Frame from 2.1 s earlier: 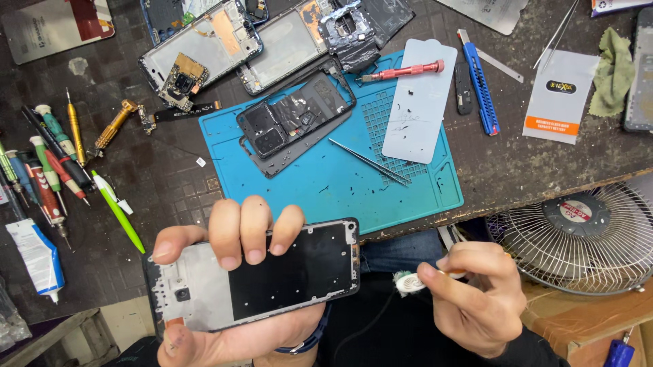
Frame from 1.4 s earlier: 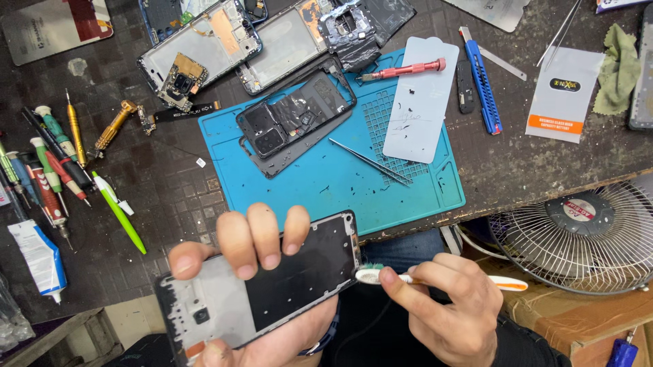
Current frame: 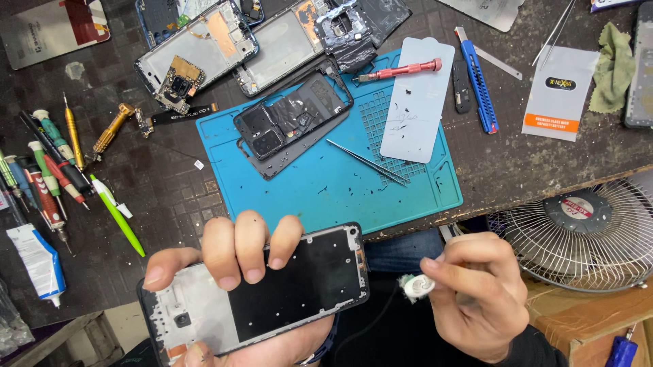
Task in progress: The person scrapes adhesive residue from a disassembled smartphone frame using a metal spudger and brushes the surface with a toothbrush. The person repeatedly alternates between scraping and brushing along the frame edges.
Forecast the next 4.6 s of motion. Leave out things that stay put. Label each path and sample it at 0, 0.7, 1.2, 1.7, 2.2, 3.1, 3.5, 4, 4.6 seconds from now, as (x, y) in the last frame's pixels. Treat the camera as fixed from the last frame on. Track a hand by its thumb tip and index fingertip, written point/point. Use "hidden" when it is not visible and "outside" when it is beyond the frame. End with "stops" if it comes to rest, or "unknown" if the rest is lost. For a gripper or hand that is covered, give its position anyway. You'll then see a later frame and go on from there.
black and silver smartphone frame: (255, 295) (278, 231) (286, 227) (294, 236) (293, 237) (292, 235) stops
white and orange toothbrush: (441, 279) (476, 131) stops
thin metal tweezers (scraping tool): (368, 162) (361, 161) (386, 175) (384, 231) (373, 255) (378, 253) (385, 244) (376, 251) (380, 248)
left hand: (202, 346)/(175, 301) (295, 240)/(252, 212) (332, 232)/(269, 208) (343, 233)/(278, 224) (342, 232)/(279, 223) (341, 229)/(276, 219) stops
right hand: (422, 263)/(429, 256) (374, 179)/(374, 156) (397, 182)/(404, 172) (371, 228)/(384, 224) (359, 244)/(371, 244) (362, 243)/(376, 242) (372, 235)/(380, 229) (362, 238)/(374, 240) (364, 234)/(373, 229)

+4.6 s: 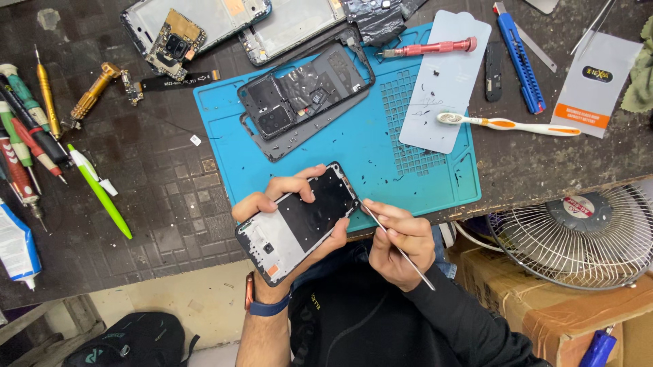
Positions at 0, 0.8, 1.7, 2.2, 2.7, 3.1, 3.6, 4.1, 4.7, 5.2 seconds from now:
thin metal tweezers (scraping tool): (398, 247) (452, 224) (363, 189) (377, 175) (454, 158) (447, 161) (451, 161) (474, 166) (478, 161) (461, 194)
right hand: (375, 225)/(388, 223) (436, 226)/(439, 215) (357, 197)/(365, 189) (376, 185)/(382, 182) (444, 170)/(436, 166) (437, 171)/(430, 175) (447, 169)/(426, 169) (475, 167)/(462, 191) (452, 174)/(444, 176) (437, 187)/(428, 178)

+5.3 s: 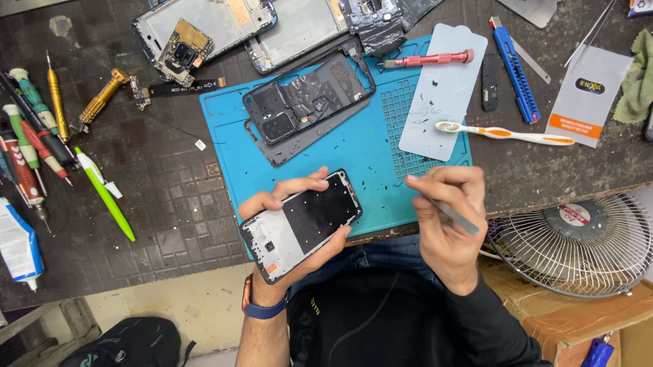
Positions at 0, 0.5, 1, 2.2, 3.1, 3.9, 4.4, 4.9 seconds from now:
black and silver smartphone frame: (301, 225) (300, 225) (299, 224) (309, 189) stops
thin metal tweezers (scraping tool): (445, 208) (396, 215) (386, 202) (429, 230) (395, 260) (391, 261) (389, 258) (394, 250)
left hand: (349, 231)/(288, 201) (348, 232)/(287, 200) (345, 228)/(286, 200) (315, 176)/(314, 192) (318, 168)/(313, 177) stops
right hand: (414, 195)/(412, 180) (372, 200)/(379, 192) (364, 190)/(365, 180) (394, 217)/(401, 211) (371, 229)/(381, 231) (367, 221)/(380, 234) (365, 219)/(378, 234) (364, 212)/(376, 225)

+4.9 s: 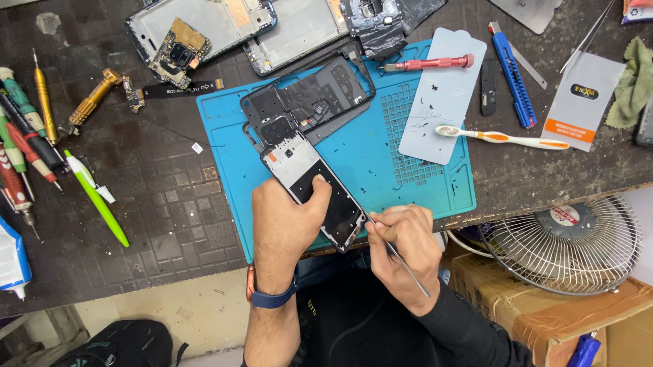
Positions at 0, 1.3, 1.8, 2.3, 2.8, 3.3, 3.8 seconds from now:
black and silver smartphone frame: (314, 192) (278, 219) (288, 218) (311, 217) (312, 222) (349, 241) (374, 276)
white and orange toothbrush: (502, 138) (566, 155) (389, 275) (379, 263) (394, 263) (434, 279) (463, 218)
thin metal tweezers (scraping tool): (399, 258) (417, 165) stops
left hand: (319, 177)/(316, 185) (275, 223)/(308, 179) (196, 271)/(301, 193) (204, 261)/(324, 192) (207, 253)/(329, 184) (286, 200)/(380, 164) (337, 218)/(408, 214)
right hand: (368, 219)/(381, 232) (543, 151)/(556, 152) (380, 286)/(366, 273) (378, 283)/(361, 268) (391, 280)/(377, 263) (426, 297)/(406, 295) (443, 214)/(433, 213)

